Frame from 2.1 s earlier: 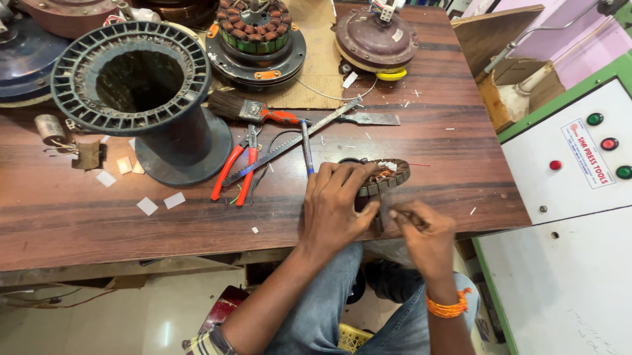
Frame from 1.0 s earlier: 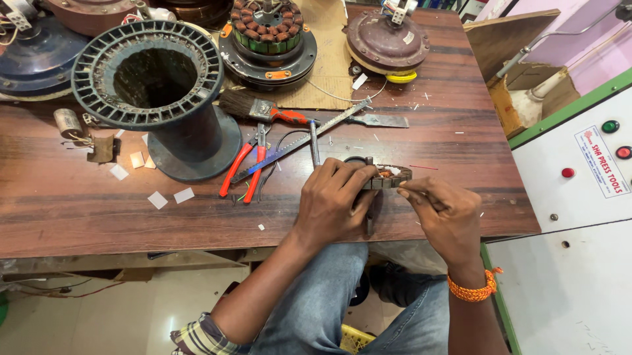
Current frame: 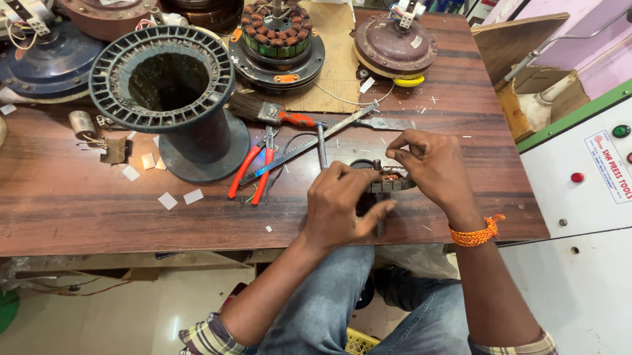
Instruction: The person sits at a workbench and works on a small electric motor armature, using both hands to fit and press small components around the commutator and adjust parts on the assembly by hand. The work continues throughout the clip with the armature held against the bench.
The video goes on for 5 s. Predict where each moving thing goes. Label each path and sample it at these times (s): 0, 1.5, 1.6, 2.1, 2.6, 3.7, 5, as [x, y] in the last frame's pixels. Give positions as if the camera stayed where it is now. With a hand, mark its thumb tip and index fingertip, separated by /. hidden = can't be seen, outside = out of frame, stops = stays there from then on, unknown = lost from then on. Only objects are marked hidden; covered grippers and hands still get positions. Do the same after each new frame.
left hand: [391, 200]/[376, 174] [387, 206]/[395, 183] [389, 207]/[396, 184] [381, 197]/[390, 173] [393, 193]/[385, 161] [381, 195]/[382, 168] [381, 198]/[386, 172]
right hand: [392, 154]/[393, 150] [430, 223]/[431, 217] [434, 218]/[437, 211] [411, 177]/[413, 171] [390, 143]/[398, 140] [391, 218]/[392, 219] [403, 151]/[411, 150]

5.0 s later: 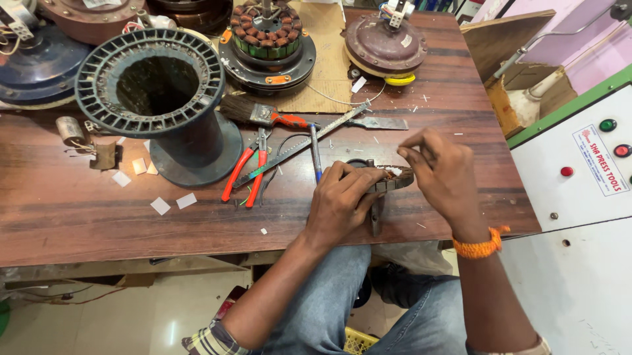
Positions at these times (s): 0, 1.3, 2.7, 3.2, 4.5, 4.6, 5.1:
left hand: [380, 196]/[384, 171] [374, 182]/[379, 175] [381, 203]/[385, 175] [388, 201]/[383, 173] [371, 202]/[382, 174] stops
right hand: [400, 150]/[408, 148] [383, 213]/[386, 210] [406, 188]/[411, 185] [394, 153]/[400, 152] [407, 219]/[409, 218] [421, 216]/[423, 212] [405, 165]/[412, 165]

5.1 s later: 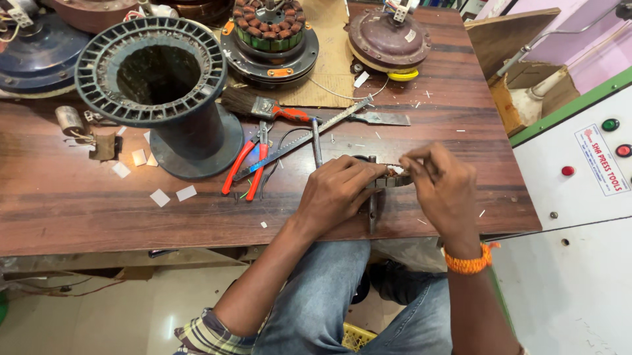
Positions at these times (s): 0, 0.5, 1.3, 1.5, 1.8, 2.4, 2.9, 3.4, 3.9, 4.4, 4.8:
left hand: [374, 191]/[383, 168] [381, 159]/[380, 145] [369, 173]/[374, 159] [377, 201]/[380, 167] [373, 195]/[387, 170] [384, 165]/[376, 144] [373, 172]/[382, 153] [368, 160]/[380, 154] [371, 165]/[380, 159] [377, 194]/[383, 169] [379, 192]/[386, 168]
right hand: [406, 157]/[413, 158] [377, 139]/[388, 136] [371, 218]/[373, 216] [395, 216]/[396, 215] [421, 198]/[425, 197] [384, 140]/[392, 137] [377, 142]/[385, 140] [400, 175]/[405, 174] [374, 224]/[375, 221] [433, 219]/[432, 213] [407, 162]/[407, 158]

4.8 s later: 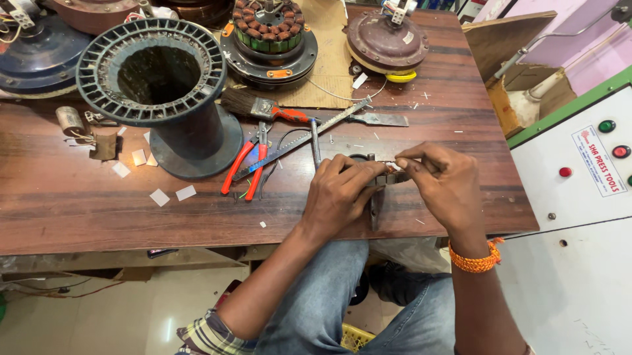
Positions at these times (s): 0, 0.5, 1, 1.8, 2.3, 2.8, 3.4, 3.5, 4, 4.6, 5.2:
left hand: [377, 191]/[384, 166] [374, 185]/[381, 162] [375, 191]/[379, 164] [387, 175]/[373, 149] [383, 153]/[384, 149] [369, 161]/[376, 154] [370, 164]/[376, 157] [373, 164]/[377, 156] [374, 188]/[383, 161] [377, 182]/[383, 154] [372, 186]/[374, 159]
right hand: [404, 161]/[404, 157] [391, 143]/[393, 140] [406, 153]/[406, 149] [375, 123]/[379, 120] [377, 120]/[385, 119] [383, 175]/[389, 172] [378, 202]/[380, 200] [376, 210]/[377, 208] [423, 200]/[426, 198] [404, 159]/[410, 157] [402, 155]/[409, 155]

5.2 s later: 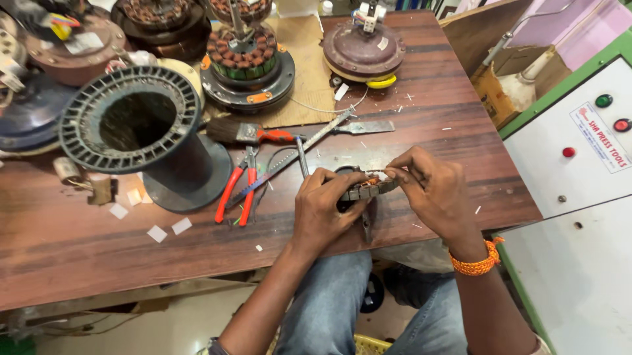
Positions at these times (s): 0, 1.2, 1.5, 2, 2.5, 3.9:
left hand: [365, 202]/[362, 175] [355, 182]/[363, 176] [355, 185]/[360, 173] [364, 205]/[369, 180] [364, 200]/[361, 178] [360, 187]/[363, 169]
right hand: [390, 168]/[397, 166] [370, 209]/[375, 202] [371, 232]/[371, 227] [396, 205]/[403, 202] [382, 177]/[387, 174] [376, 227]/[376, 226]

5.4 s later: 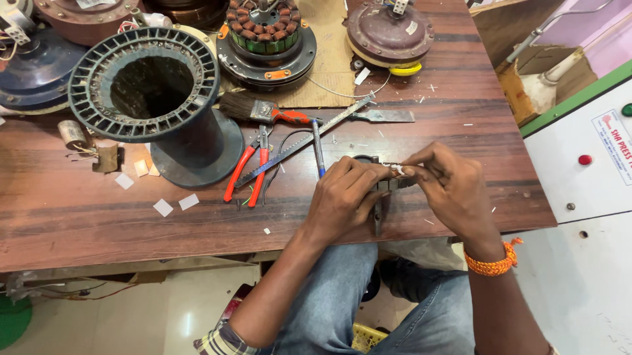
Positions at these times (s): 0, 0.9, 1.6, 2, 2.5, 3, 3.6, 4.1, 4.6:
left hand: [380, 195]/[388, 172] [386, 165]/[391, 143] [379, 185]/[383, 165] [380, 201]/[385, 175] [382, 198]/[390, 172] [397, 170]/[385, 149] [376, 174]/[384, 164] [384, 185]/[385, 163] [382, 197]/[391, 170]
right hand: [407, 167]/[412, 163] [391, 144]/[397, 138] [383, 218]/[384, 217] [431, 207]/[434, 209] [415, 181]/[421, 180] [393, 146]/[399, 143] [393, 190]/[395, 184] [394, 216]/[394, 214] [440, 206]/[442, 202]

